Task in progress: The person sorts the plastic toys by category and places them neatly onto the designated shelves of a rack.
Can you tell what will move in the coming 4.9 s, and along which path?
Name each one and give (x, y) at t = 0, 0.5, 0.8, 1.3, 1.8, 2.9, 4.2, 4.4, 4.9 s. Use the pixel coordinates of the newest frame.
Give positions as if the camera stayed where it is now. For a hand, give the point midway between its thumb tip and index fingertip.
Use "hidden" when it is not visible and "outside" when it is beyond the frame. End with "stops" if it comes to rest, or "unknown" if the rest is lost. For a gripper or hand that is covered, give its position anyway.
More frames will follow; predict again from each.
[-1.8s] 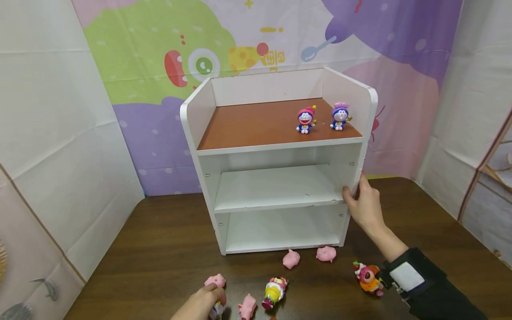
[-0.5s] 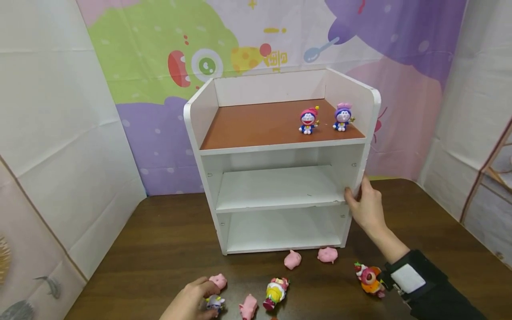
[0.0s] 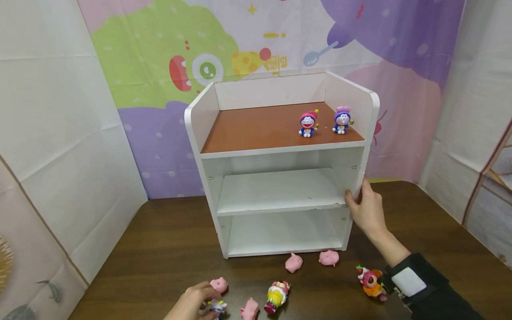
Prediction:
Doraemon figure with white horned hat: (216, 308) (225, 294) (237, 277) (252, 244) (255, 197) (267, 125) stops
left hand: (219, 299) (229, 286) (241, 271) (255, 239) (258, 195) (268, 123) (269, 119) (264, 115) (239, 126)

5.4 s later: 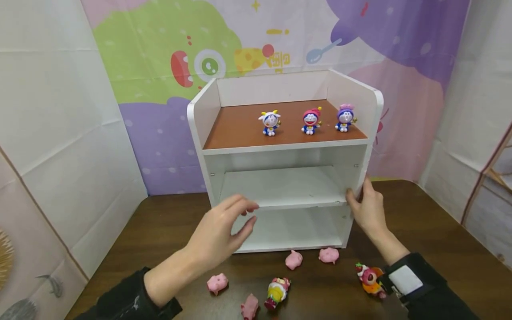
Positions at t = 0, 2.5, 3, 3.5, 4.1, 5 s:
left hand: (255, 212) (241, 311) (239, 292) (237, 290) (236, 300) (238, 303)

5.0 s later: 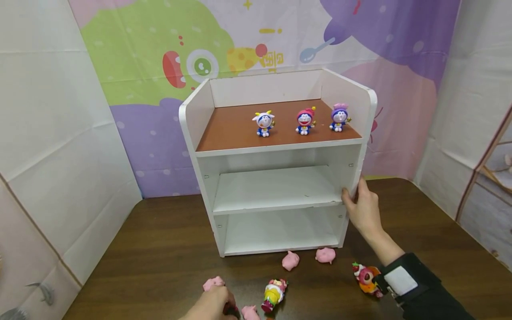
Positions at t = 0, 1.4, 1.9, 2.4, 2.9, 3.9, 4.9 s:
Doraemon figure with red and black hat: (230, 311) (232, 302) (233, 301) (237, 299) (236, 299) (232, 292) (221, 223)
left hand: (235, 307) (235, 293) (236, 294) (238, 293) (238, 290) (233, 282) (223, 220)

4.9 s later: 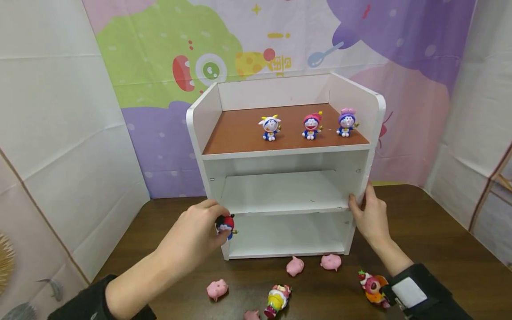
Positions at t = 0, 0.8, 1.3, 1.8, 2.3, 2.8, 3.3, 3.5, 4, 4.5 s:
Doraemon figure with red and black hat: (226, 226) (225, 146) (228, 124) (232, 128) stops
left hand: (228, 223) (225, 146) (225, 128) (230, 131) (230, 129) (228, 123) (221, 141) (225, 171) (242, 240) (231, 268)

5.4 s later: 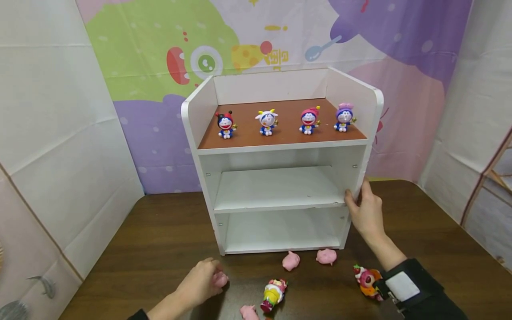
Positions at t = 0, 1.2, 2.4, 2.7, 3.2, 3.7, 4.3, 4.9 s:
pink toy pig: (219, 280) (223, 281) (222, 280) (222, 282) (222, 282) (226, 283) (236, 268) (235, 225)
left hand: (222, 276) (225, 270) (220, 272) (219, 272) (215, 277) (222, 277) (230, 262) (228, 219)

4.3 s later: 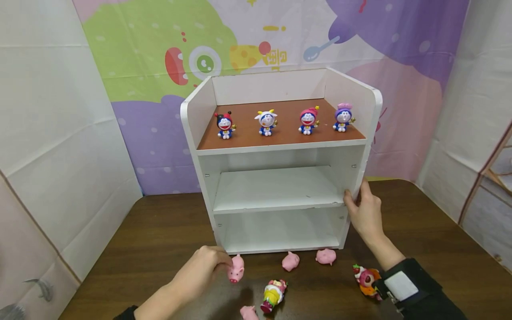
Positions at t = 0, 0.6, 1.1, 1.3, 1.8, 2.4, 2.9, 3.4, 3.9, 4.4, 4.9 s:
pink toy pig: (236, 268) (234, 226) (233, 204) (233, 199) (232, 194) stops
left hand: (230, 263) (228, 220) (228, 198) (228, 193) (227, 187) (226, 188) (225, 186) (233, 201) (251, 254) (250, 294) (251, 308)

